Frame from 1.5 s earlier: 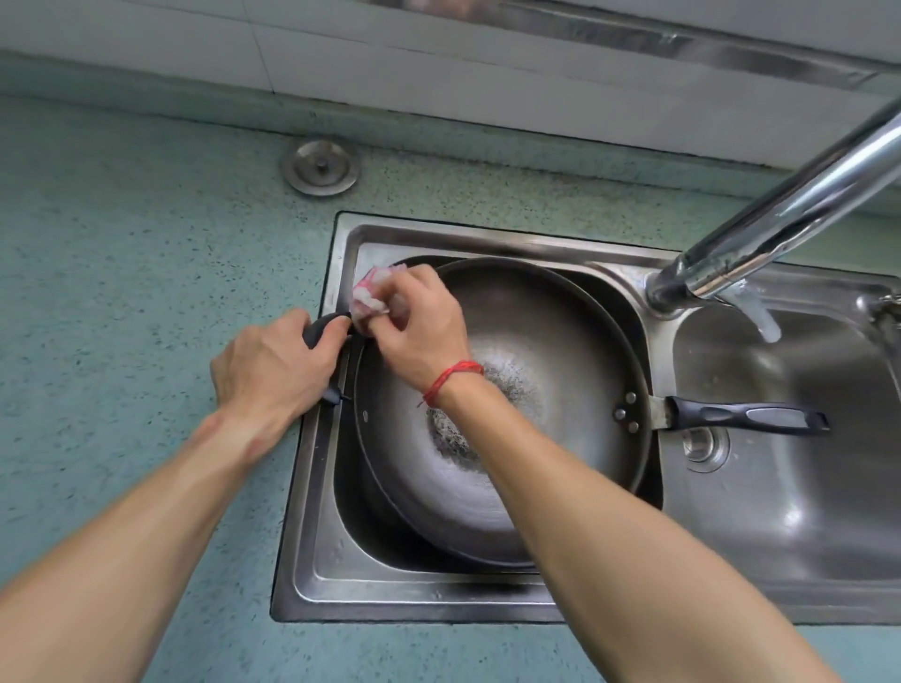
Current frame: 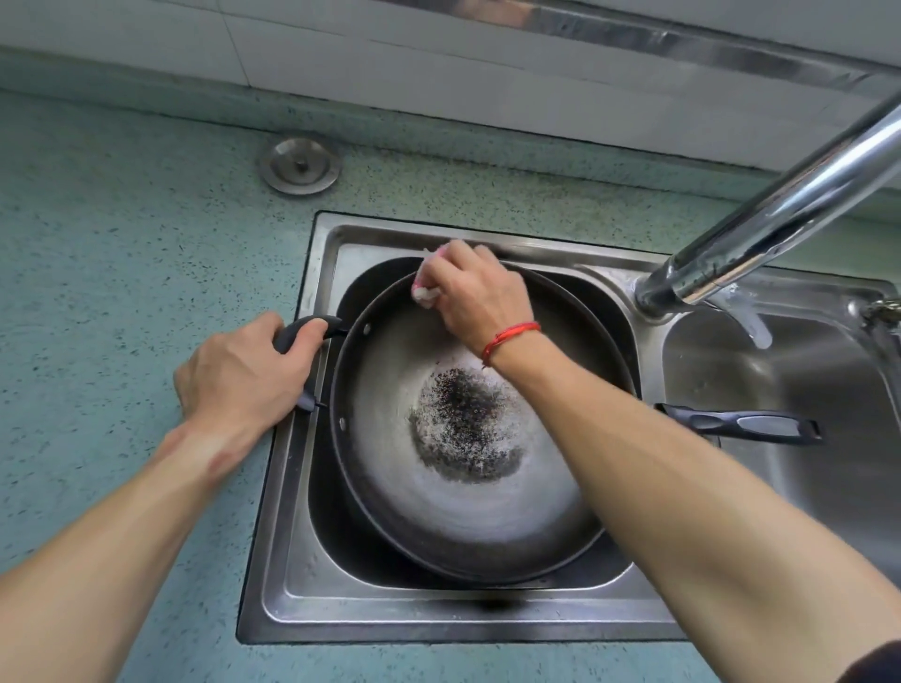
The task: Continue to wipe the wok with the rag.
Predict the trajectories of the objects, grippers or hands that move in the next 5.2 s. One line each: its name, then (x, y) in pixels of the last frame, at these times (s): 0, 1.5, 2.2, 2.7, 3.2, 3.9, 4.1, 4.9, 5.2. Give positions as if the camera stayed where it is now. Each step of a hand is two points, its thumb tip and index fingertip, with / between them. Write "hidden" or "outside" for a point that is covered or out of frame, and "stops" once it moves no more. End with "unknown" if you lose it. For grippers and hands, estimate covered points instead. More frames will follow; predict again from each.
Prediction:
dark metal wok with black handles: (481, 420) (484, 409) (480, 409) (483, 413) (482, 411) (483, 413) (487, 423) (506, 477) (506, 477)
white and pink checked rag: (427, 283) (368, 383) (502, 487) (428, 370) (490, 431) (498, 480) (516, 478) outside outside
left hand: (311, 303)/(285, 354) (315, 310)/(283, 357) (317, 310)/(283, 355) (316, 309)/(284, 353) (320, 308)/(286, 352) (292, 340)/(262, 384) (288, 351)/(257, 400) outside/(832, 536) (809, 496)/(855, 560)
right hand: (430, 284)/(432, 285) (371, 385)/(362, 380) (503, 473)/(503, 474) (433, 378)/(430, 368) (497, 425)/(496, 414) (507, 481)/(496, 477) (540, 483)/(515, 480) outside/(863, 417) outside

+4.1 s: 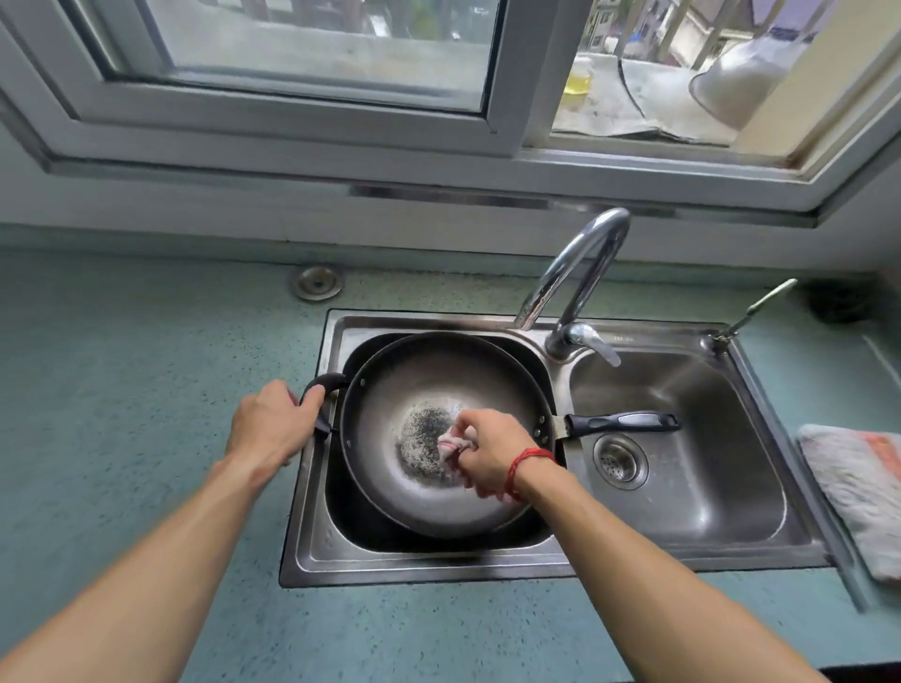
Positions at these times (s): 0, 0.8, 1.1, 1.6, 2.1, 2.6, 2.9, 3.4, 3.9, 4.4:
white and pink checked rag: (453, 446) (508, 379) (524, 370) (474, 331) (479, 351) (478, 343) (482, 331) (470, 345) (504, 365) (404, 361)
left hand: (318, 381)/(299, 412) (507, 377)/(491, 368) (470, 351)/(471, 357) (438, 275)/(435, 295) (408, 244)/(413, 258) (416, 295)/(405, 285) (410, 301)/(408, 289) (393, 285)/(396, 285) (455, 309)/(479, 317) (364, 343)/(381, 361)
right hand: (468, 449)/(452, 447) (504, 367)/(499, 337) (504, 331)/(520, 334) (545, 300)/(561, 338) (549, 373)/(527, 333) (579, 295)/(559, 299) (575, 281)/(562, 304) (568, 284)/(547, 304) (467, 321)/(460, 306) (411, 363)/(396, 337)

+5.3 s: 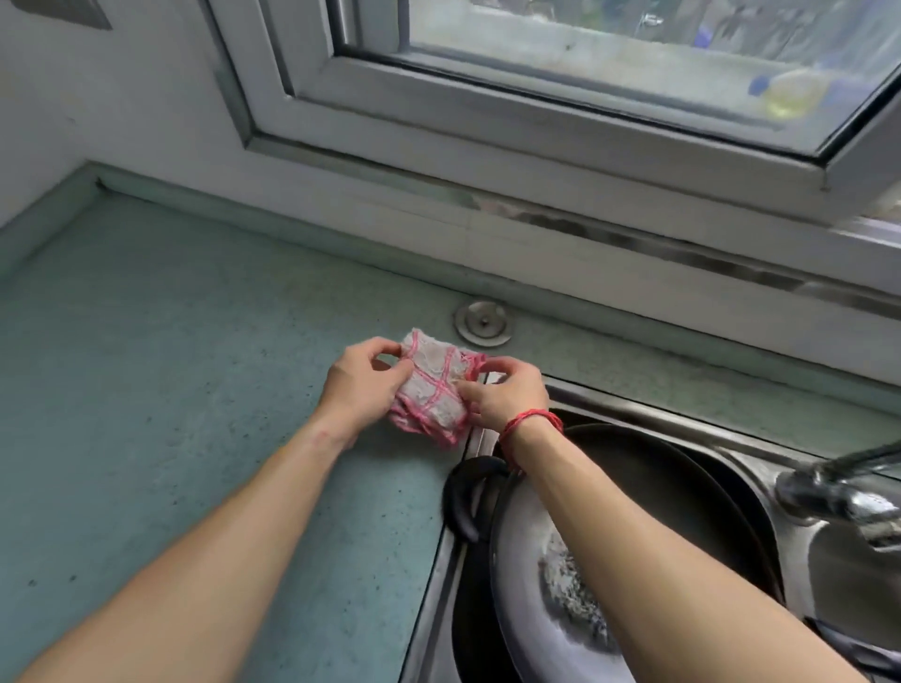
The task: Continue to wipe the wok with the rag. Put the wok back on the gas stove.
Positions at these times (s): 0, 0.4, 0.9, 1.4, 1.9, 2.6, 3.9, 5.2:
dark metal wok with black handles: (626, 563) (626, 563) (626, 563) (626, 563) (599, 568) (583, 557) (612, 657) outside
white and pink checked rag: (435, 387) (424, 383) (414, 378) stops
left hand: (411, 358)/(411, 350) (394, 354)/(387, 340) (454, 403)/(442, 384) (519, 499)/(495, 456) (491, 501)/(454, 473) (482, 479)/(458, 491) (383, 623)/outside outside
right hand: (447, 387)/(467, 373) (462, 386)/(472, 363) (557, 433)/(561, 410) (854, 645)/(854, 608) outside (856, 627)/(845, 635) outside outside

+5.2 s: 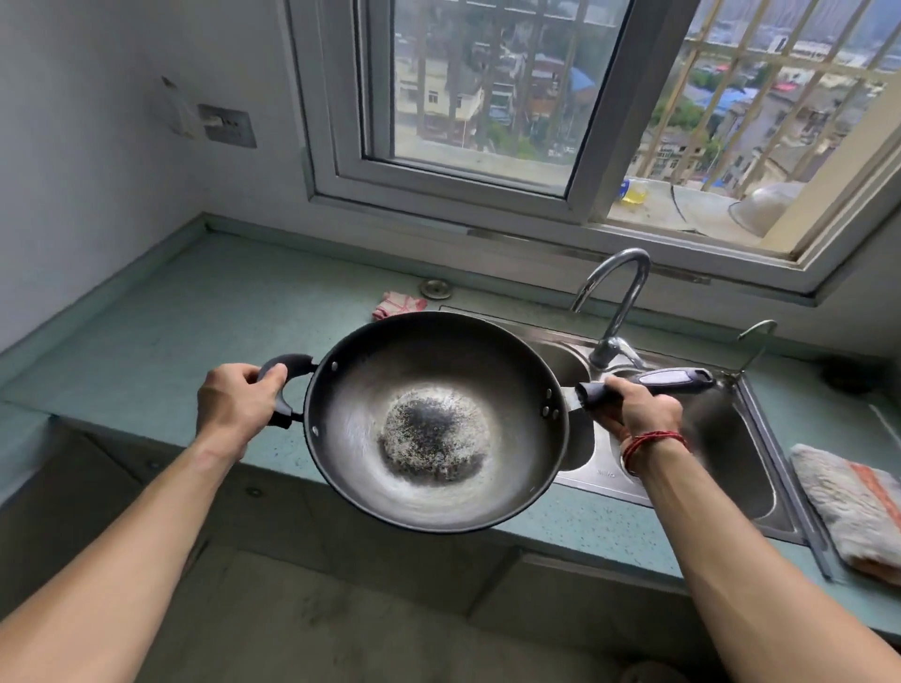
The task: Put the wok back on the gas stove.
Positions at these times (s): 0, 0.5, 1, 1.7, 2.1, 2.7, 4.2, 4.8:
dark metal wok with black handles: (435, 421) (276, 474) outside hidden hidden hidden hidden hidden
left hand: (279, 365)/(277, 402) outside unknown
right hand: (599, 381)/(609, 387) (435, 338)/(451, 338) (114, 442)/(126, 442) outside outside outside outside outside

